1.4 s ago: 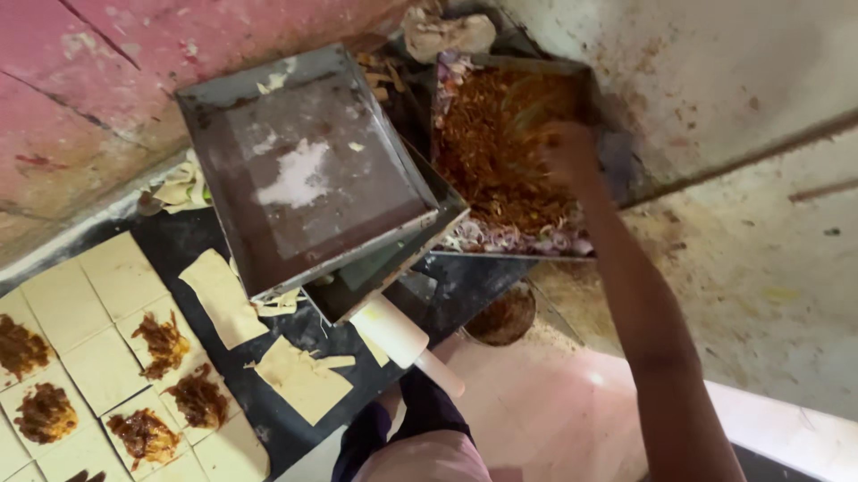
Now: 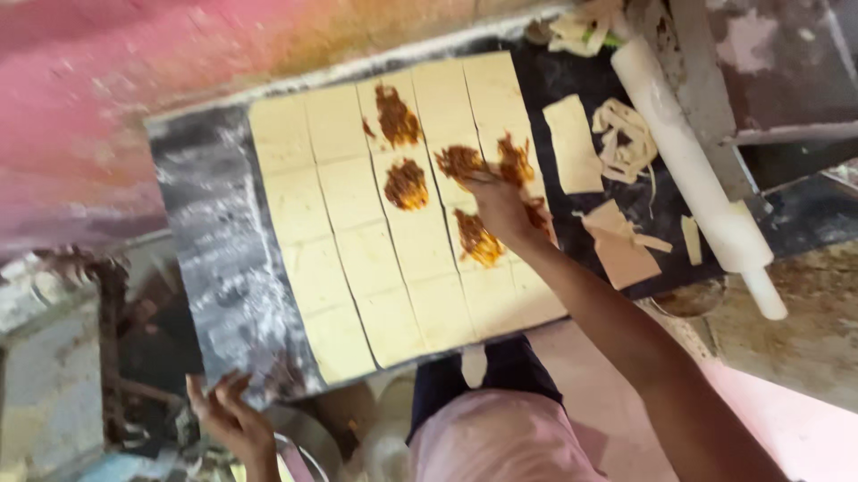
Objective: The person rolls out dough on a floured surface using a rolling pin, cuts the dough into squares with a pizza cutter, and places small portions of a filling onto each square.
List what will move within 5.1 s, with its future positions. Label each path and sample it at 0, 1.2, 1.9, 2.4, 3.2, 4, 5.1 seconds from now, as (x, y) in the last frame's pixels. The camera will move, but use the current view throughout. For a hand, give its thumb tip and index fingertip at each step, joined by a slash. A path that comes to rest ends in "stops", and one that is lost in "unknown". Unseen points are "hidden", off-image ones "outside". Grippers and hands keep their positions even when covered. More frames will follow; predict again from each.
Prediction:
portion of brown onion filling: hidden hidden outside outside (522, 81) (476, 88) (476, 88)
portion of brown onion filling: hidden hidden hidden hidden hidden (296, 101) (341, 126)
left hand: (223, 392)/(188, 378) (255, 308)/(223, 283) (552, 211)/(529, 173) (509, 231)/(468, 209) (313, 345)/(270, 325) (230, 386)/(184, 374) (359, 229)/(379, 218)
right hand: (485, 193)/(465, 180) (542, 89)/(527, 67) outside outside (526, 70)/(518, 61) (280, 115)/(274, 100) outside

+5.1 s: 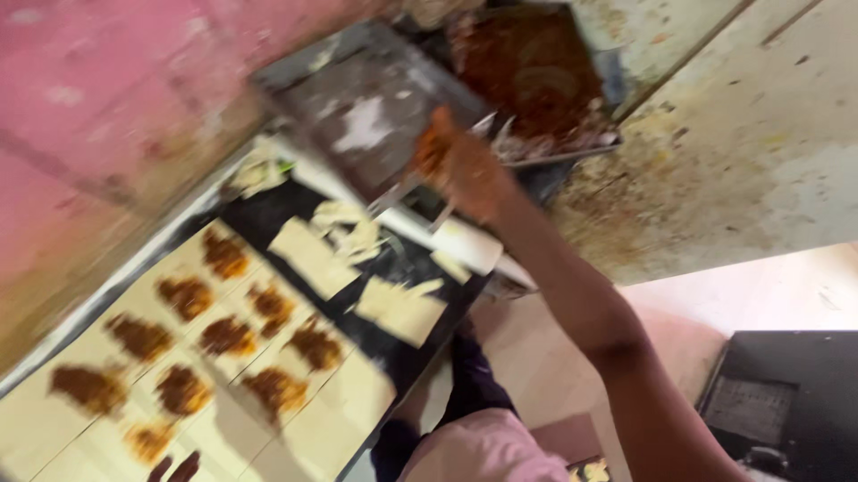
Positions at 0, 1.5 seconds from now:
left hand: (214, 444)/(222, 422) outside
right hand: (455, 121)/(436, 126) (280, 242)/(265, 239)

